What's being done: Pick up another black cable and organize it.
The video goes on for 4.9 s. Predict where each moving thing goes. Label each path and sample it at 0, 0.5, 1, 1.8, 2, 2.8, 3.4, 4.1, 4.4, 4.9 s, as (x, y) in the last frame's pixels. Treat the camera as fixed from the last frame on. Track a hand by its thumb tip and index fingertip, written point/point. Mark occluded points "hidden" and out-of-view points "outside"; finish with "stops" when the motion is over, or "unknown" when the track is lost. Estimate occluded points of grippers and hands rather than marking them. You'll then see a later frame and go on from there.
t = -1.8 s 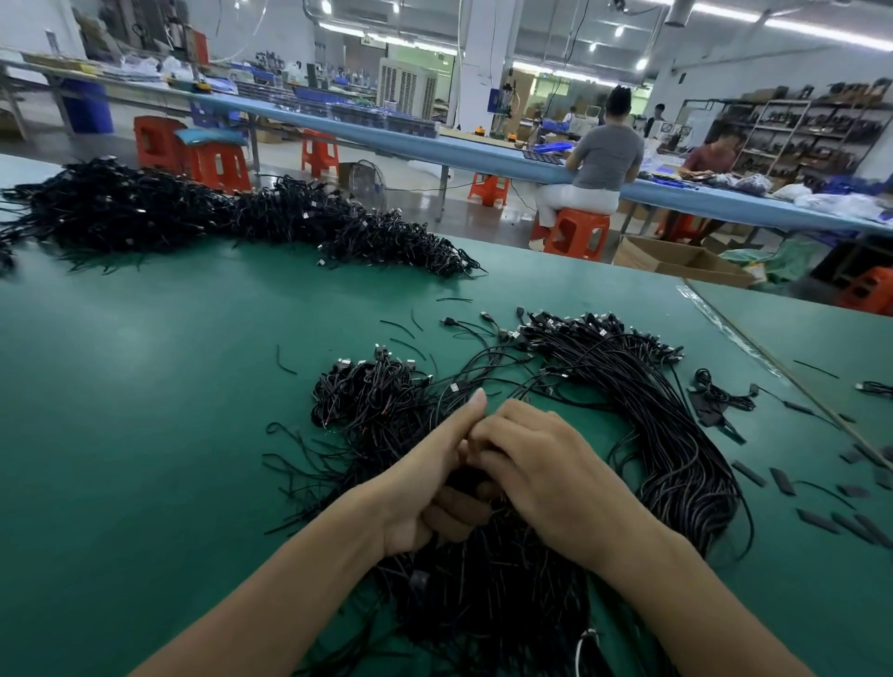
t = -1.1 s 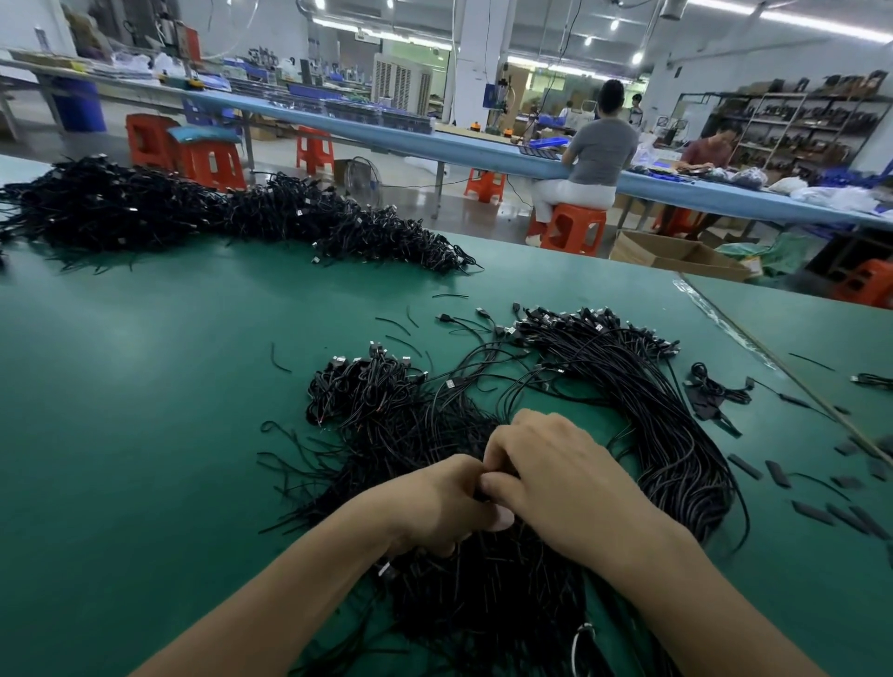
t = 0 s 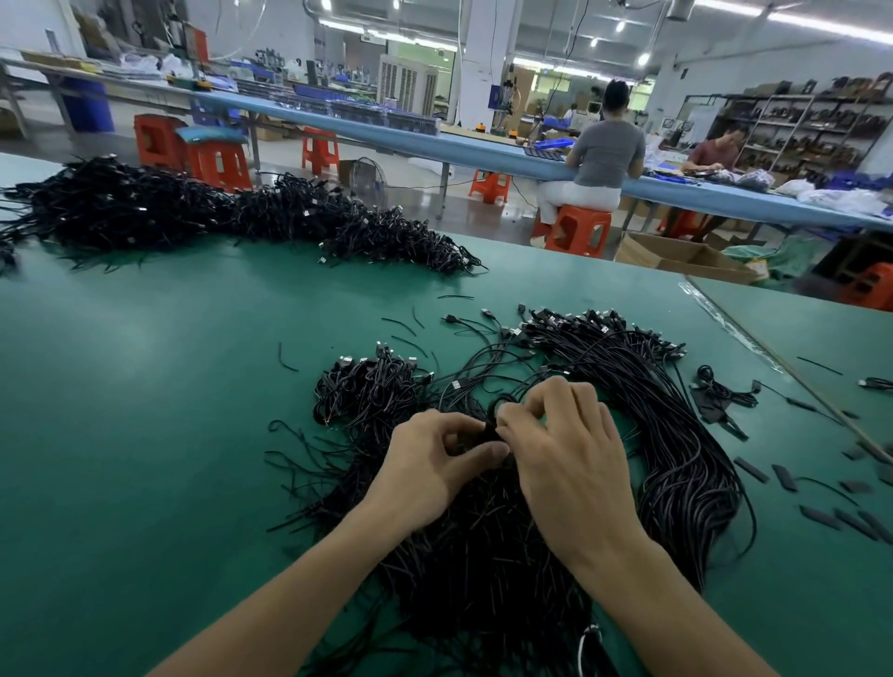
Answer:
black USB cable: (494, 426) (474, 415) (501, 424) (502, 432) (486, 428) (489, 439) (352, 369) hidden hidden hidden
black USB cable: hidden hidden hidden hidden hidden hidden hidden hidden (523, 400) (492, 388)
left hand: (510, 444)/(496, 442) (445, 381)/(479, 363) (510, 438)/(484, 408) (511, 452)/(479, 425) (507, 438)/(480, 440) (482, 465)/(488, 416) (370, 381)/(364, 370) (445, 401)/(453, 396) (526, 446)/(521, 381) (461, 311)/(485, 329)
right hand: (516, 444)/(516, 431) (481, 425)/(475, 433) (506, 399)/(508, 407) (511, 415)/(511, 422) (495, 419)/(496, 436) (476, 454)/(468, 475) (595, 501)/(593, 491) (603, 424)/(607, 459) (538, 396)/(562, 441) (534, 417)/(579, 472)

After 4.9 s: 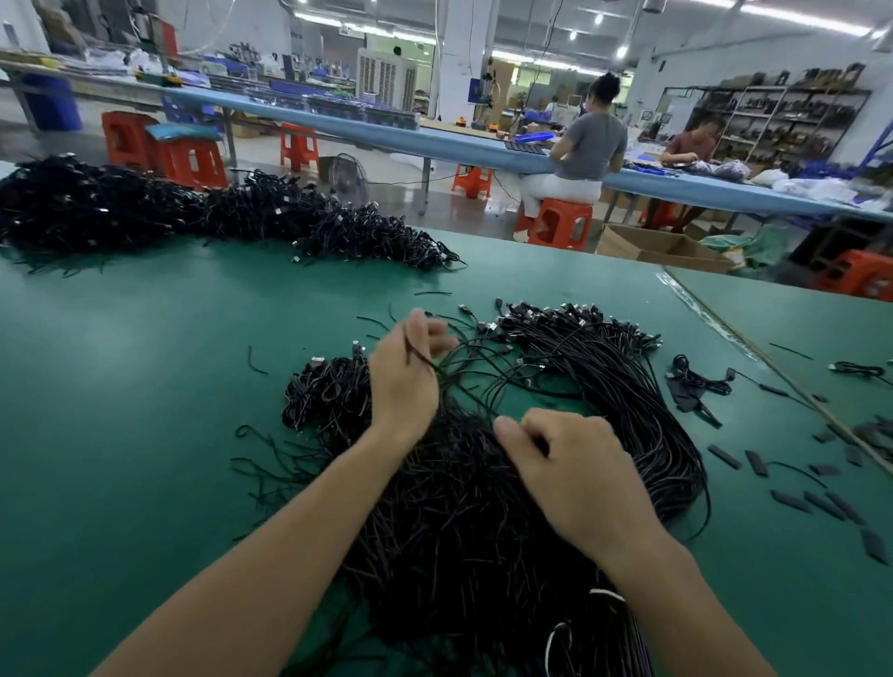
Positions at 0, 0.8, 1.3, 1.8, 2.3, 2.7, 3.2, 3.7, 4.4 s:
black USB cable: (458, 387) (422, 260) (456, 411) (466, 417) (460, 427) (416, 434) (445, 447) (427, 418) (426, 420)
left hand: (425, 308)/(452, 326) (456, 369)/(424, 406) (451, 408)/(434, 413) (430, 420)/(388, 473) (454, 423)/(420, 489) (407, 339)/(455, 367) (465, 405)/(461, 486) (432, 364)/(463, 369) (426, 353)/(466, 369)
right hand: (497, 415)/(544, 469) (511, 236)/(505, 303) (442, 412)/(438, 357) (513, 407)/(512, 434) (472, 406)/(474, 430) (430, 443)/(440, 493) (457, 407)/(469, 426) (446, 444)/(458, 482) (431, 451)/(439, 484)

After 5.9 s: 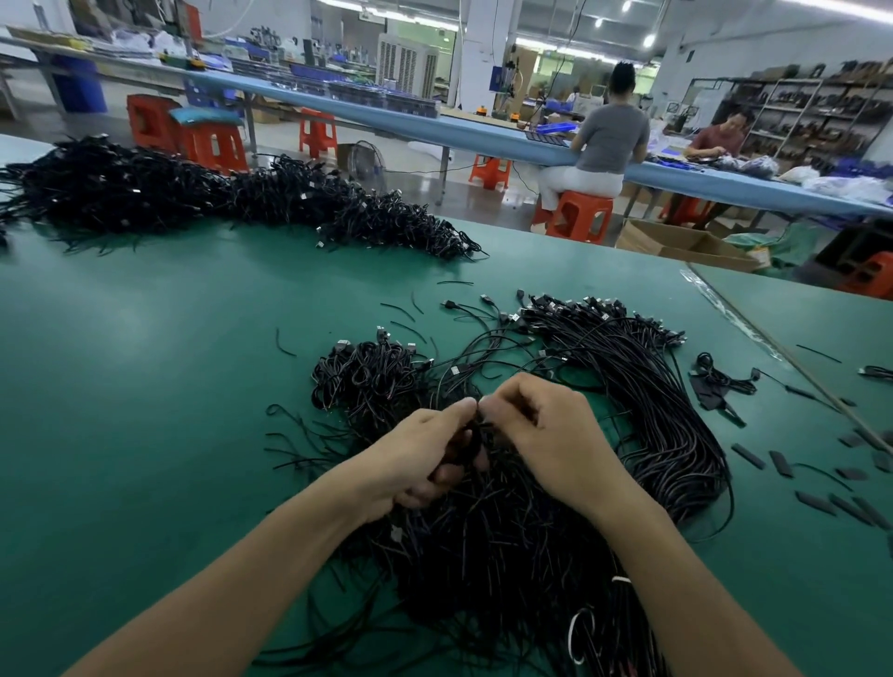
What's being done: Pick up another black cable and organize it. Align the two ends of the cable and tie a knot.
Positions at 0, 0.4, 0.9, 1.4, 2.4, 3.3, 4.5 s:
black USB cable: (467, 440) (424, 401) (437, 401) (439, 407) (449, 393) (465, 481) (494, 390)
left hand: (470, 393)/(480, 461) (410, 360)/(420, 430) (438, 357)/(438, 425) (435, 377)/(448, 425) (426, 338)/(467, 406) (510, 537)/(510, 492) (501, 397)/(471, 383)
right hand: (482, 397)/(491, 415) (476, 469)/(498, 476) (475, 458)/(495, 473) (491, 412)/(486, 422) (463, 408)/(463, 408) (460, 461)/(459, 440) (498, 388)/(487, 407)

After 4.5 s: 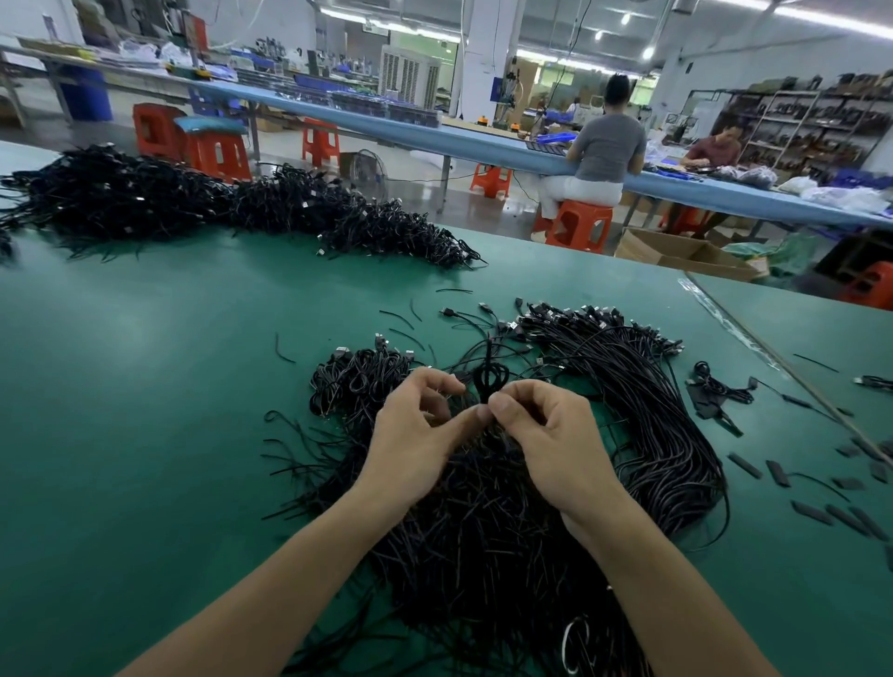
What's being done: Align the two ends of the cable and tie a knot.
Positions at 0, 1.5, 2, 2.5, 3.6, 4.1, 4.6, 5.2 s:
black USB cable: (488, 398) (475, 419) (484, 446) (464, 425) hidden hidden hidden hidden
black USB cable: hidden hidden hidden hidden hidden (480, 382) (442, 365) (480, 397)
left hand: (495, 405)/(466, 390) (480, 388)/(519, 415) (448, 445)/(496, 452) (478, 424)/(485, 444) (361, 376)/(342, 348) (468, 415)/(473, 371) (366, 314)/(404, 345) (477, 361)/(449, 381)
right hand: (493, 396)/(482, 415) (465, 441)/(460, 454) (494, 420)/(493, 439) (465, 441)/(456, 452) (579, 465)/(578, 465) (495, 366)/(508, 409) (486, 356)/(518, 414) (468, 401)/(467, 400)

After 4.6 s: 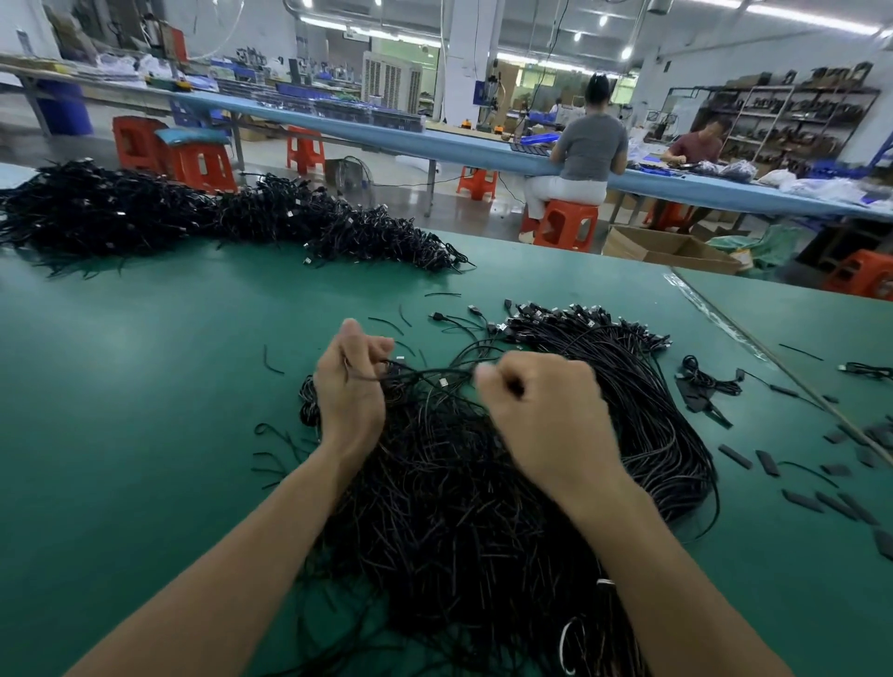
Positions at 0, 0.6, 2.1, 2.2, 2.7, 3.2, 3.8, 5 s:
black USB cable: (430, 371) (469, 401) (440, 458) (413, 426) (452, 453) (447, 403) (430, 483) (414, 416)
left hand: (353, 323)/(392, 352) (466, 366)/(439, 386) (458, 366)/(441, 423) (431, 345)/(459, 379) (476, 404)/(467, 485) (460, 368)/(485, 378) (472, 412)/(422, 469) (411, 373)/(414, 438)
right hand: (473, 361)/(507, 417) (457, 406)/(457, 405) (485, 402)/(477, 450) (465, 423)/(457, 464) (468, 418)/(480, 429) (456, 453)/(463, 486) (469, 448)/(471, 445) (463, 493)/(478, 499)

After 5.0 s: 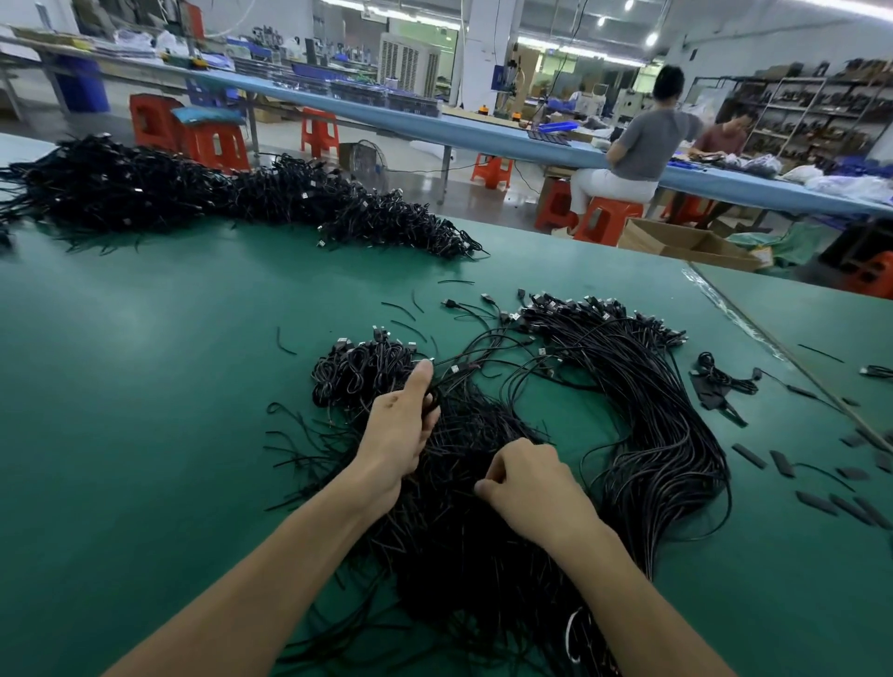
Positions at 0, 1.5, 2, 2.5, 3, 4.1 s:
black USB cable: (428, 401) (466, 399) (461, 396) (461, 443) (474, 456) (459, 492)
left hand: (426, 357)/(427, 423) (445, 352)/(505, 390) (435, 347)/(492, 399) (489, 375)/(471, 444) (500, 494)/(494, 488) (495, 468)/(482, 444)
right hand: (473, 480)/(488, 486) (484, 403)/(482, 406) (482, 429)/(478, 431) (474, 423)/(475, 427) (463, 434)/(463, 430) (493, 414)/(497, 416)

